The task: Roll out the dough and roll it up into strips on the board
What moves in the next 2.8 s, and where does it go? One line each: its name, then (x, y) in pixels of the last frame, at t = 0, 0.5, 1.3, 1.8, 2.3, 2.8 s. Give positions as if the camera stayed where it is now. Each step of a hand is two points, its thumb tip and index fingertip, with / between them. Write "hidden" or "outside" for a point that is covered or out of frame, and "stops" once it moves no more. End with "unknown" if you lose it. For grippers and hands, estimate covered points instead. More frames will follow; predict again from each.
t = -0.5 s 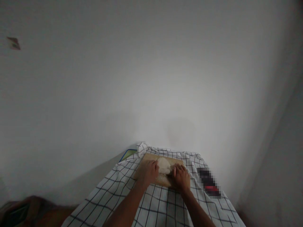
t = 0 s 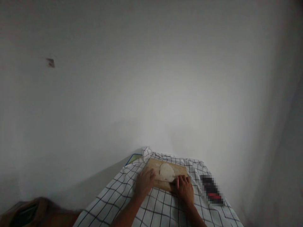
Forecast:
wooden rolling pin: (165, 178) (161, 188) (160, 195) (164, 197) (164, 196) (168, 191)
flat piece of pale dough: (167, 172) (167, 172) (167, 172) (167, 172) (167, 172) (163, 189)
right hand: (176, 181)/(175, 180) (174, 188)/(173, 187) (170, 197)/(175, 192) (171, 199)/(174, 193) (171, 199)/(175, 192) (172, 195)/(177, 192)

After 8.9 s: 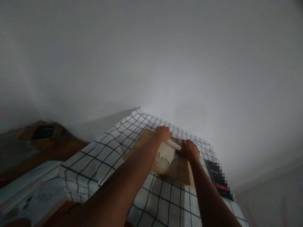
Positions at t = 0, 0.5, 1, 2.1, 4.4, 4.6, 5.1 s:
wooden rolling pin: (174, 145) (174, 145) (173, 146) (168, 157) (176, 142) (175, 143) (174, 147)
right hand: (185, 141)/(184, 143) (185, 140)/(183, 143) (185, 143)/(182, 147) (182, 161)/(180, 159) (186, 138)/(185, 141) (186, 140)/(185, 142) (185, 148)/(183, 146)

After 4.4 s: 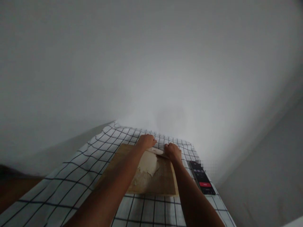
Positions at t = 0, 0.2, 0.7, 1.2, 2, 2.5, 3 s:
wooden rolling pin: (159, 152) (158, 153) (156, 158) (152, 170) (150, 170) (154, 159) (156, 152)
left hand: (156, 141)/(153, 143) (154, 143)/(152, 143) (151, 154)/(150, 154) (146, 170)/(149, 161) (145, 171)/(148, 160) (149, 155)/(150, 153) (154, 137)/(149, 142)
right hand: (168, 145)/(168, 148) (168, 147)/(168, 149) (167, 157)/(166, 155) (166, 172)/(163, 169) (156, 170)/(161, 161) (159, 157)/(159, 158) (161, 143)/(163, 151)

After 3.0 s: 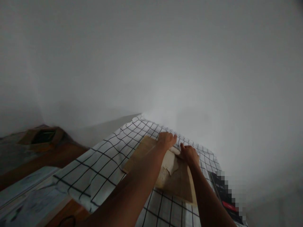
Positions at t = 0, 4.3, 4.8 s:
right hand: (182, 143)/(182, 152) (186, 146)/(188, 150) (187, 155)/(185, 158)

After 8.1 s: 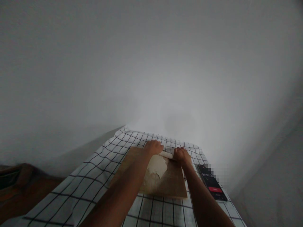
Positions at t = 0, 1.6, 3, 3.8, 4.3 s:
wooden rolling pin: (167, 155) (180, 162) (180, 160) stops
flat piece of pale dough: (157, 166) hidden (161, 171) stops
right hand: (177, 150)/(176, 152) (186, 170)/(184, 180) stops

